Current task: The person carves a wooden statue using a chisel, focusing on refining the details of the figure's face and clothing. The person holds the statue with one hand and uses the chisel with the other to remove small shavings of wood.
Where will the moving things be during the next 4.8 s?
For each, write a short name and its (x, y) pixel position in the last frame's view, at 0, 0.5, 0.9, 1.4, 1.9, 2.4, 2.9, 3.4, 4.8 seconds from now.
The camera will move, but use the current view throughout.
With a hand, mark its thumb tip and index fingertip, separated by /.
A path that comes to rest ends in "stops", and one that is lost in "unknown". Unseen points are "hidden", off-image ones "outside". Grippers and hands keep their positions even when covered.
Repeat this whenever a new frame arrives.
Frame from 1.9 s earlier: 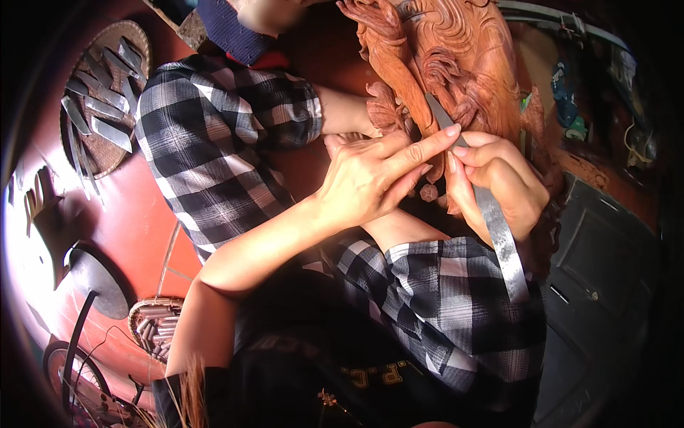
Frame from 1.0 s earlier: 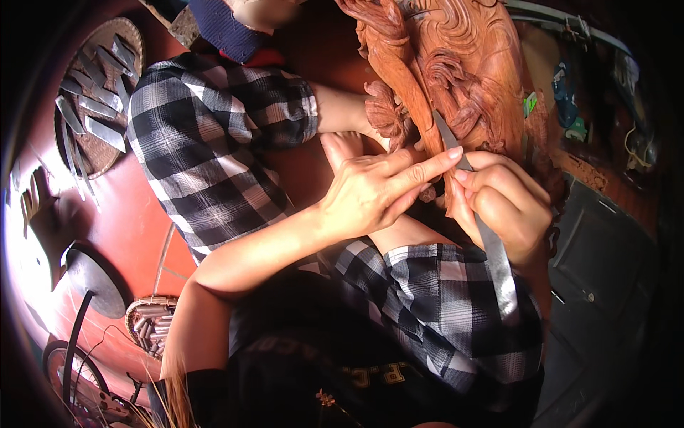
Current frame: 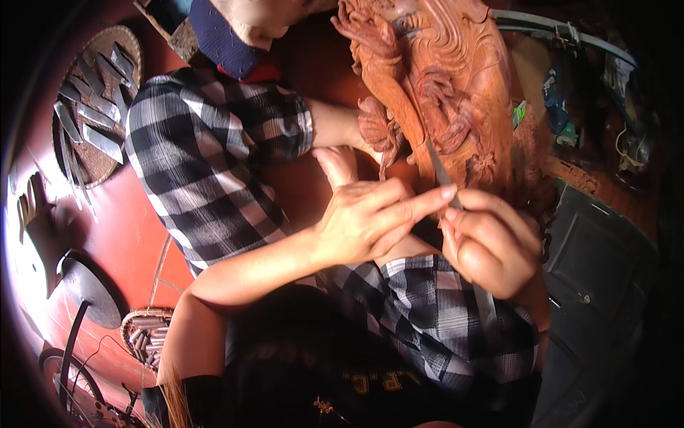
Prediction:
flat steel chisel with narrow tip: (468, 235) (524, 228) (505, 227) (464, 222) (468, 231) (461, 233) (459, 233) (437, 251) (516, 128)
left hand: (408, 214)/(440, 188) (415, 231)/(416, 222) (413, 213)/(420, 190) (424, 197)/(448, 147) (428, 201)/(449, 148) (412, 198)/(433, 151) (411, 195)/(428, 146) (407, 210)/(428, 179) (411, 214)/(422, 200)
right hand: (448, 230)/(461, 239) (489, 204)/(489, 185) (472, 193)/(475, 178) (443, 194)/(448, 176) (451, 193)/(454, 179) (444, 193)/(448, 183) (442, 188)/(445, 179) (430, 220)/(432, 207) (461, 132)/(454, 133)

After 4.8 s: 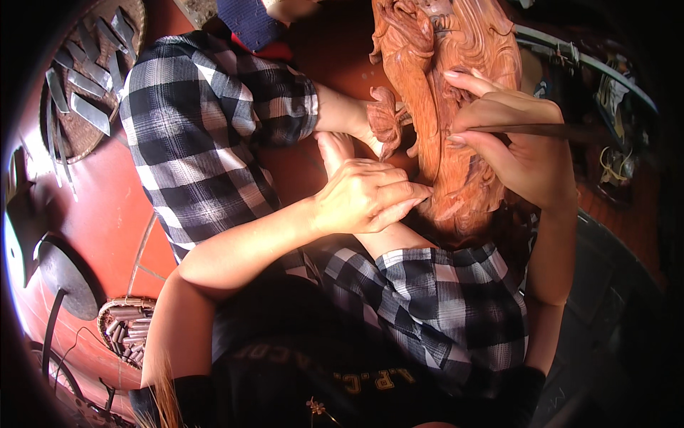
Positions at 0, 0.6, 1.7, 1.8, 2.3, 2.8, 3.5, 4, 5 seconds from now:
flat steel chisel with narrow tip: (524, 129) (519, 113) (493, 246) (496, 255) (259, 83) (115, 34) hidden hidden hidden
left hand: (411, 204)/(423, 191) (409, 196)/(422, 185) (420, 202)/(425, 161) (419, 211)/(428, 170) (413, 225)/(409, 213) (162, 106)/(155, 111) (82, 182)/(81, 190) unknown
right hand: (472, 128)/(467, 128) (465, 121)/(464, 120) (460, 228)/(465, 207) (453, 235)/(457, 216) (443, 247)/(428, 225) (429, 259)/(412, 217) (403, 256)/(400, 233) (439, 222)/(432, 188) (536, 295)/(535, 248)

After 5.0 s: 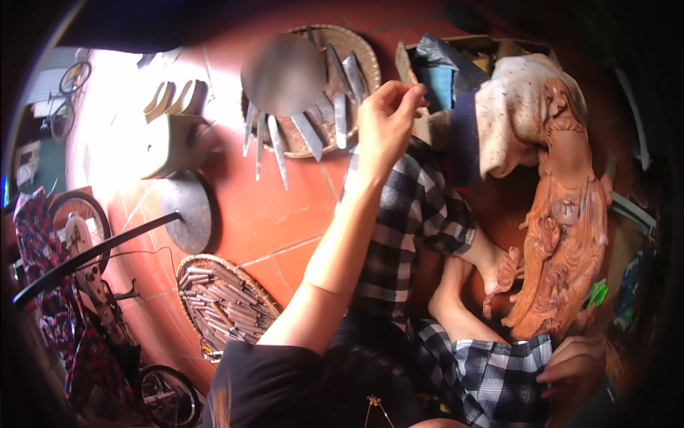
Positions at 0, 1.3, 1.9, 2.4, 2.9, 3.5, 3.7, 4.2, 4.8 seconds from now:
wide steel chisel with rounded ends: hidden (615, 319) (632, 286) (622, 296) (618, 292) (621, 279) (613, 283) (611, 287) (622, 284)
left hand: (420, 88)/(420, 93) (517, 349)/(540, 346) (498, 339)/(518, 330) (542, 344)/(561, 337) (509, 334)/(522, 330) (501, 336)/(519, 328) stops
right hand: (529, 404)/(543, 378) (617, 307)/(604, 287) (613, 270)/(619, 267) (605, 265)/(608, 272) (602, 255)/(601, 258) (599, 251)/(597, 259) stops

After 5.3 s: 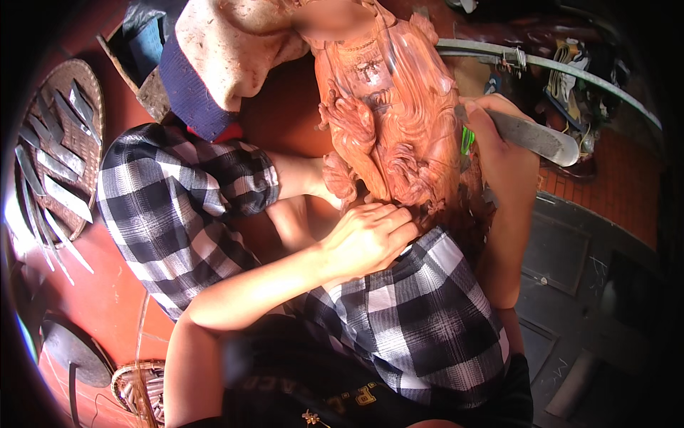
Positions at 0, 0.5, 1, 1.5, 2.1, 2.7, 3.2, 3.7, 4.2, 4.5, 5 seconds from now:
wide steel chisel with rounded ends: (518, 132) (520, 128) (520, 127) (519, 126) (506, 125) (515, 126) (531, 126) (517, 177) (503, 165) (519, 136) (508, 150)
right hand: (465, 109)/(465, 115) (466, 106)/(465, 112) (466, 104)/(465, 112) (464, 102)/(463, 113) (462, 105)/(460, 110) (461, 108)/(459, 112) (502, 108)/(494, 119) (482, 170)/(466, 162) (465, 160)/(449, 143) (489, 131)/(484, 137) (475, 142)/(470, 152)

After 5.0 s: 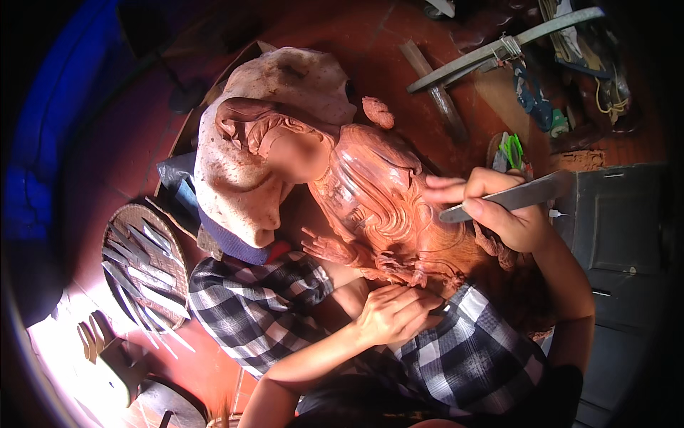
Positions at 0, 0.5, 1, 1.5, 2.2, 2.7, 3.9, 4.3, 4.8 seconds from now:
wide steel chisel with rounded ends: (504, 199) (513, 198) (498, 199) (492, 260) (159, 308) hidden hidden hidden hidden
dark flat steel chisel: hidden hidden hidden hidden hidden (158, 316) (439, 134) (342, 121) (329, 142)
left hand: (425, 311)/(434, 298) (426, 313)/(433, 299) (415, 309)/(428, 299) (402, 313)/(387, 288) (183, 305)/(181, 309) (179, 315)/(173, 321) (408, 249)/(383, 234) (388, 173)/(371, 184) (388, 175)/(361, 158)
right hand: (461, 212)/(465, 219) (476, 186)/(450, 178) (456, 195)/(434, 176) (448, 261)/(441, 261) (393, 385)/(370, 370) (475, 165)/(456, 149) (397, 185)/(401, 172) (250, 38)/(265, 105) (240, 113)/(279, 167)

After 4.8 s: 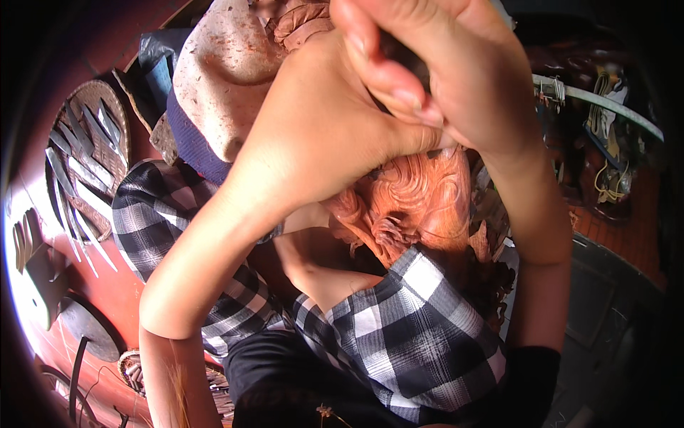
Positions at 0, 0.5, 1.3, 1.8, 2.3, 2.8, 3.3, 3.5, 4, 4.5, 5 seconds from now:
dark flat steel chisel: (406, 62) (410, 64) (396, 65) (387, 73) (395, 69) hidden hidden hidden hidden hidden hidden
left hand: (431, 135)/(406, 102) (427, 131)/(410, 108) (418, 132)/(405, 100) (412, 129)/(399, 91) (419, 131)/(403, 86) (409, 117)/(387, 96) (417, 128)/(391, 103) (417, 129)/(386, 99) (414, 129)/(385, 79) (401, 129)/(385, 88) (413, 120)/(396, 82)
right hand: outside/(343, 50) outside/(321, 35) outside/(342, 48) outside/(318, 45) outside/(333, 45) (320, 12)/(301, 37) (321, 5)/(303, 38) outside/(310, 37) outside/(298, 30) outside/(306, 22) outside/(333, 17)

